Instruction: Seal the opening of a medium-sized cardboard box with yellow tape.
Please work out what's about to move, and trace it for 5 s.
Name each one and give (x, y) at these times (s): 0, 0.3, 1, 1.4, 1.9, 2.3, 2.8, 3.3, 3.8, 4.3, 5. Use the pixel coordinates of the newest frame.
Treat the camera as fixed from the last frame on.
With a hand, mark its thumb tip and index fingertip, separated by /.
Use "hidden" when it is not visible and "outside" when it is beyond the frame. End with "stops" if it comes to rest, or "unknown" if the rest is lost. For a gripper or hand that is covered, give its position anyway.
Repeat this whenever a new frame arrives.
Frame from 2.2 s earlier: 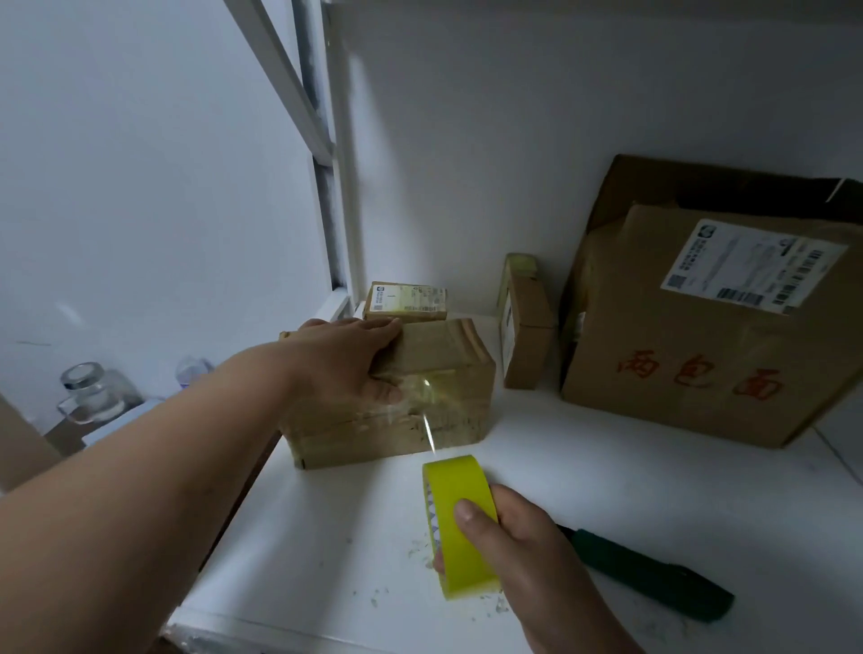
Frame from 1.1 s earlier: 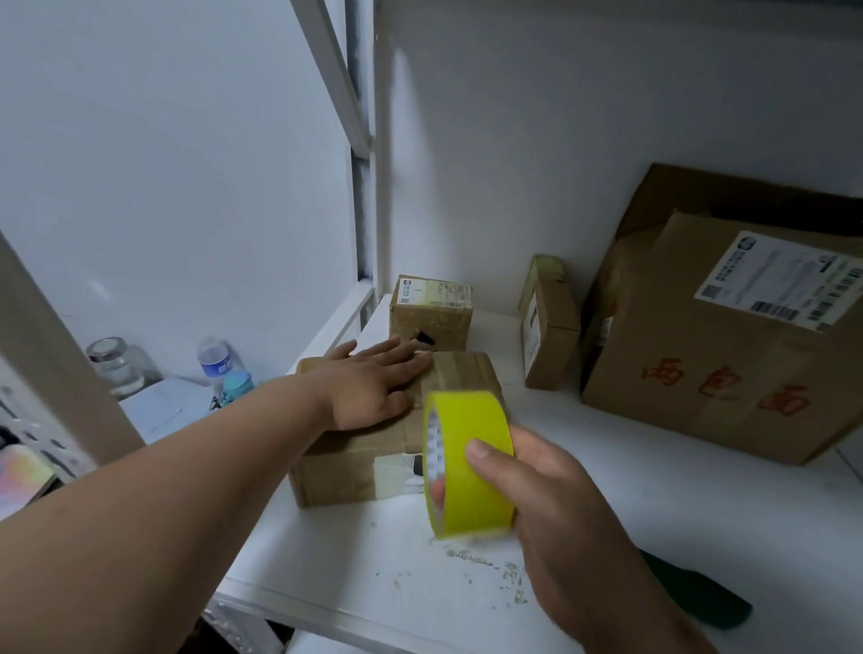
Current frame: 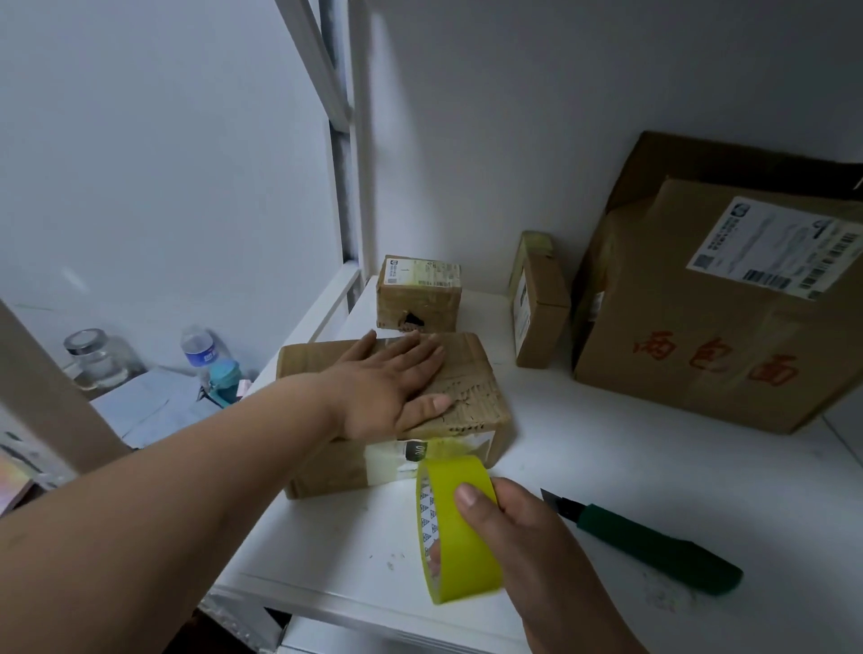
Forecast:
medium cardboard box: (398, 415) (395, 418) (385, 446) (374, 416) (363, 421) (383, 409) (390, 445) (372, 432) (390, 428) (391, 432) (386, 423)
yellow tape roll: (458, 529) (458, 522) (484, 471) (455, 368) (446, 366) (473, 506) (484, 522) (448, 410) (476, 526) (458, 528) (455, 526)
left hand: (450, 400)/(441, 349) (449, 427)/(449, 368) (459, 378)/(455, 382) (393, 336)/(397, 345) (405, 402)/(411, 312) (404, 400)/(407, 307) (411, 388)/(428, 344) (397, 375)/(410, 317) (398, 380)/(416, 334) (421, 383)/(422, 346) (448, 429)/(456, 384)
right hand: (454, 486)/(445, 504) (456, 480)/(444, 498) (498, 502)/(454, 441) (468, 351)/(435, 360) (463, 362)/(428, 356) (470, 504)/(451, 495) (483, 548)/(456, 480) (468, 403)/(436, 417) (482, 512)/(459, 513) (461, 510)/(438, 494) (464, 523)/(439, 502)

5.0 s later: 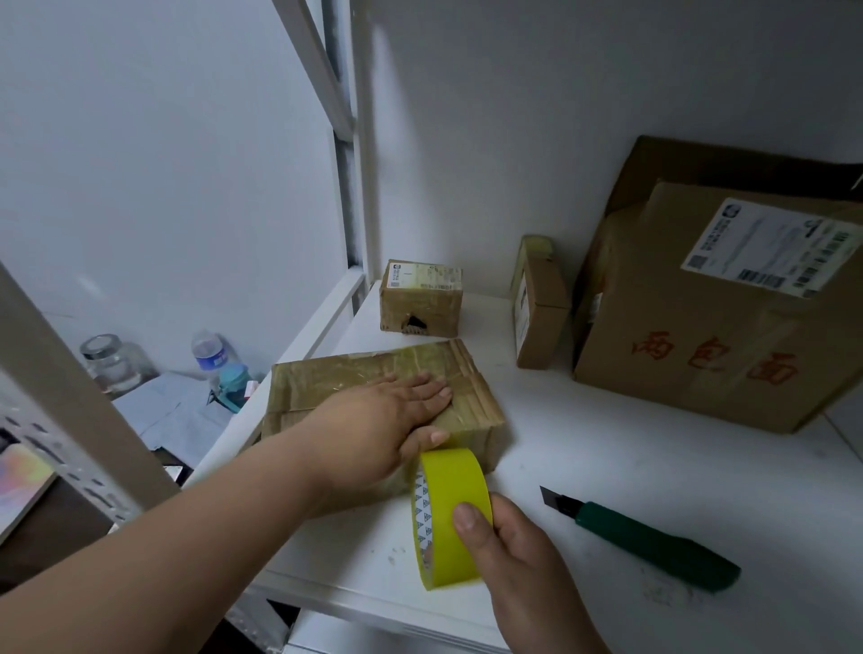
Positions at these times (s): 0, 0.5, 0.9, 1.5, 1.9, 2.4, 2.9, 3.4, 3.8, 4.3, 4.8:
medium cardboard box: (387, 421) (376, 438) (387, 461) (405, 440) (407, 429) (411, 441) (392, 448) (387, 444) (403, 441) stops
yellow tape roll: (452, 518) (445, 523) (503, 431) (455, 338) (529, 471) (525, 533) (494, 431) (491, 430) (519, 558) (530, 558) (509, 561)
left hand: (446, 426)/(455, 384) (405, 465)/(428, 392) (432, 414)/(461, 411) (429, 436)/(416, 335) (432, 430)/(409, 335) (422, 419)/(416, 346) (420, 392)/(446, 337) (424, 401)/(417, 341) (425, 407)/(420, 344) (425, 395)/(427, 347) (455, 403)/(455, 362)
right hand: (460, 514)/(438, 496) (429, 574)/(422, 535) (517, 408)/(476, 397) (476, 348)/(448, 349) (579, 468)/(534, 460) (547, 539)/(511, 500) (506, 419)/(475, 427) (503, 388)/(480, 402) (497, 519)/(496, 528) (550, 535)/(501, 506) (503, 499)/(490, 514)

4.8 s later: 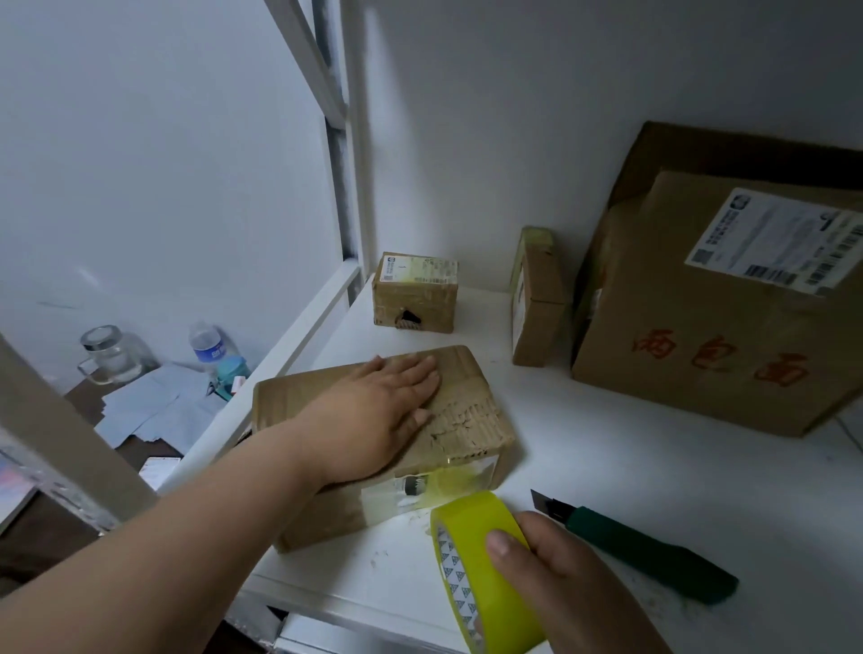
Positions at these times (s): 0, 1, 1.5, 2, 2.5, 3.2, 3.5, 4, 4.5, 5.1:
medium cardboard box: (387, 445) (373, 473) (370, 438) (365, 428) (378, 428) (371, 423) (375, 461) (371, 459) (383, 461) (374, 461)
yellow tape roll: (488, 574) (470, 560) (443, 381) (459, 444) (481, 589) (461, 457) (469, 446) (451, 482) (458, 639) (460, 636)
left hand: (439, 405)/(444, 360) (452, 411)/(456, 399) (394, 456)/(419, 343) (395, 423)/(405, 322) (395, 424)/(408, 325) (379, 381)/(414, 321) (385, 401)/(431, 363) (390, 408)/(434, 364) (391, 403)/(444, 367) (470, 462)/(480, 390)
right hand: (484, 508)/(471, 523) outside/(440, 513) (478, 321)/(430, 351) (470, 441)/(453, 425) (483, 566)/(479, 567) (480, 451)/(447, 458) (469, 434)/(441, 412) (454, 560)/(435, 438) outside/(421, 604) (469, 563)/(448, 559)

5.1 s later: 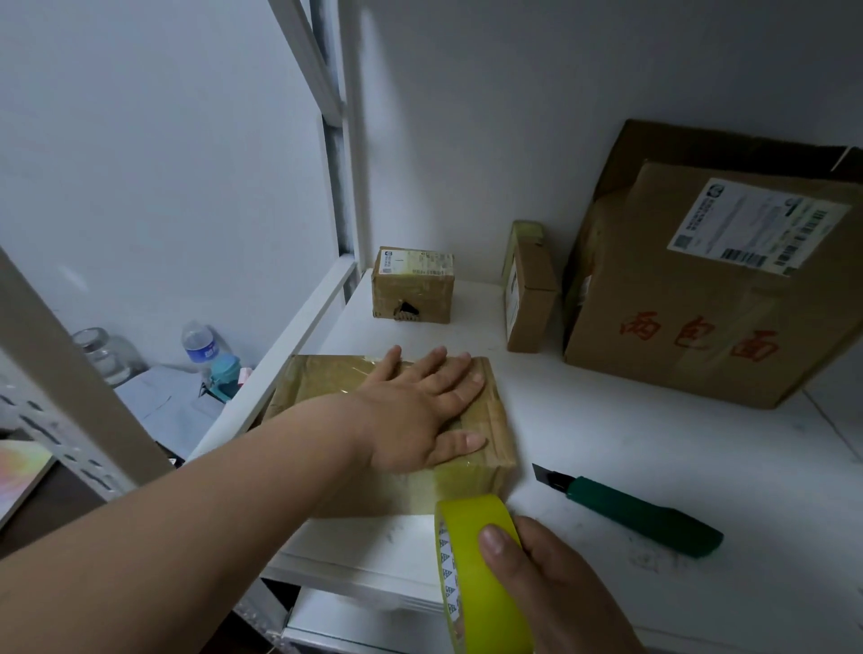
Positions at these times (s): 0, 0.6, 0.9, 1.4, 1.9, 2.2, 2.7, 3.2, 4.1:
medium cardboard box: (387, 438) (378, 445) (371, 450) (384, 397) (379, 393) (387, 389) (385, 415) (378, 433) (381, 429)
yellow tape roll: (483, 580) (481, 564) (481, 523) (467, 318) (476, 406) (486, 520) (512, 440) (479, 423) (450, 528)
left hand: (478, 435)/(483, 370) (434, 493)/(446, 388) (426, 422)/(437, 362) (430, 369)/(429, 326) (420, 382)/(414, 309) (419, 371)/(420, 308) (419, 346)/(450, 307) (412, 370)/(431, 331) (464, 419)/(441, 340)
right hand: (488, 514)/(466, 517) (471, 503)/(459, 539) (493, 646)/(455, 506) (499, 317)/(463, 337) (491, 401)/(462, 401) (502, 484)/(488, 524) (534, 449)/(487, 447) (484, 407)/(461, 410) (505, 438)/(490, 431)

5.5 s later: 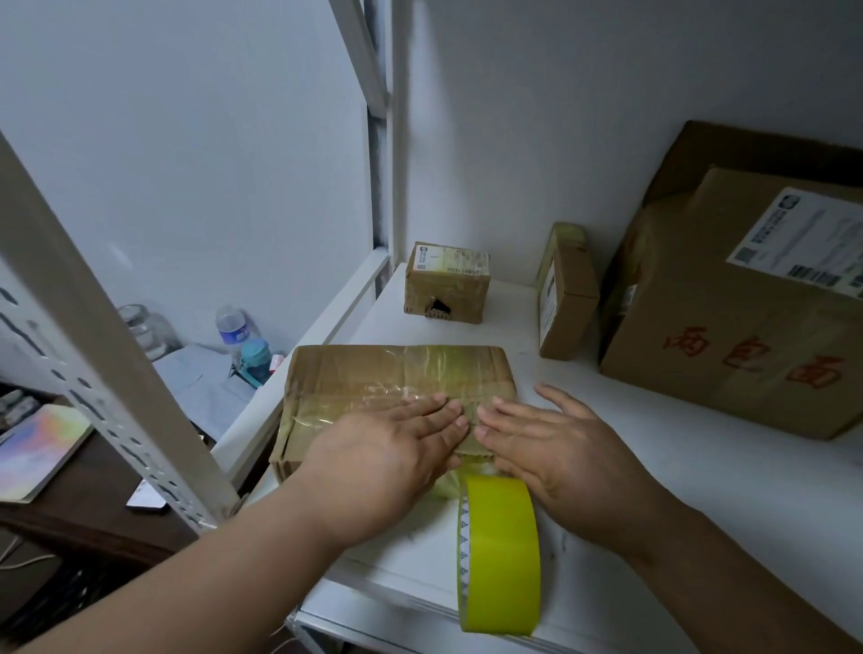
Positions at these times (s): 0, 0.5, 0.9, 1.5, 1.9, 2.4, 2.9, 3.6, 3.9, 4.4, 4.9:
medium cardboard box: (398, 411) (397, 408) (409, 419) (412, 385) (410, 378) (418, 366) stops
yellow tape roll: (498, 553) (498, 553) (498, 553) (498, 553) (498, 553) (505, 498) (508, 509) (505, 512) (504, 511) (499, 509) (496, 504)
green utility knife: (759, 560) (759, 560) (759, 560) (759, 560) (759, 560) (759, 560) (759, 560) (650, 515) (662, 508) (586, 430) (546, 424)
left hand: (455, 457)/(460, 426) (443, 472)/(467, 445) (451, 400)/(451, 347) (459, 365)/(451, 314) (463, 396)/(459, 342) (466, 377)/(458, 329) (444, 385)/(434, 366) (483, 417)/(493, 440) (492, 440)/(486, 449) (487, 437)/(490, 444) (486, 434)/(487, 441)
right hand: (497, 461)/(473, 436) (496, 460)/(468, 445) (465, 397)/(454, 353) (474, 387)/(477, 333) (517, 440)/(509, 468) (512, 533)/(486, 506) (510, 533)/(496, 539) (639, 505)/(654, 460) (652, 516)/(649, 492) (574, 414)/(539, 390) (541, 411)/(523, 410)

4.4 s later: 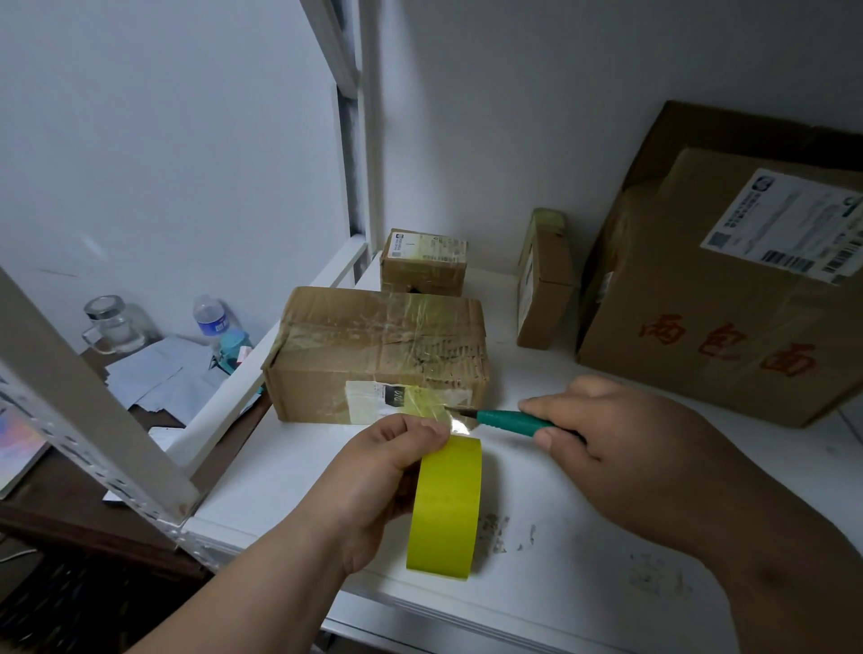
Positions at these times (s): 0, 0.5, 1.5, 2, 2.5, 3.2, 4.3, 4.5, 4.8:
yellow tape roll: (445, 506) (445, 503) (425, 511) (404, 524) (407, 516) (412, 518) (416, 526) (415, 527) (420, 534)
green utility knife: (526, 425) (492, 420) (554, 467) (610, 499) stops
left hand: (451, 429)/(454, 436) (450, 426)/(451, 433) (435, 452)/(449, 437) (410, 469)/(432, 459) (422, 464)/(437, 439) (435, 471)/(442, 438) (445, 451)/(452, 418) (446, 445)/(447, 440) (438, 446)/(438, 432)
right hand: (534, 406)/(502, 381) (504, 402)/(489, 402) (556, 466)/(545, 429) (461, 393)/(449, 355) (469, 426)/(475, 414) (457, 435)/(454, 431) (462, 441)/(451, 446) (461, 440)/(450, 445) (455, 439)/(449, 451)

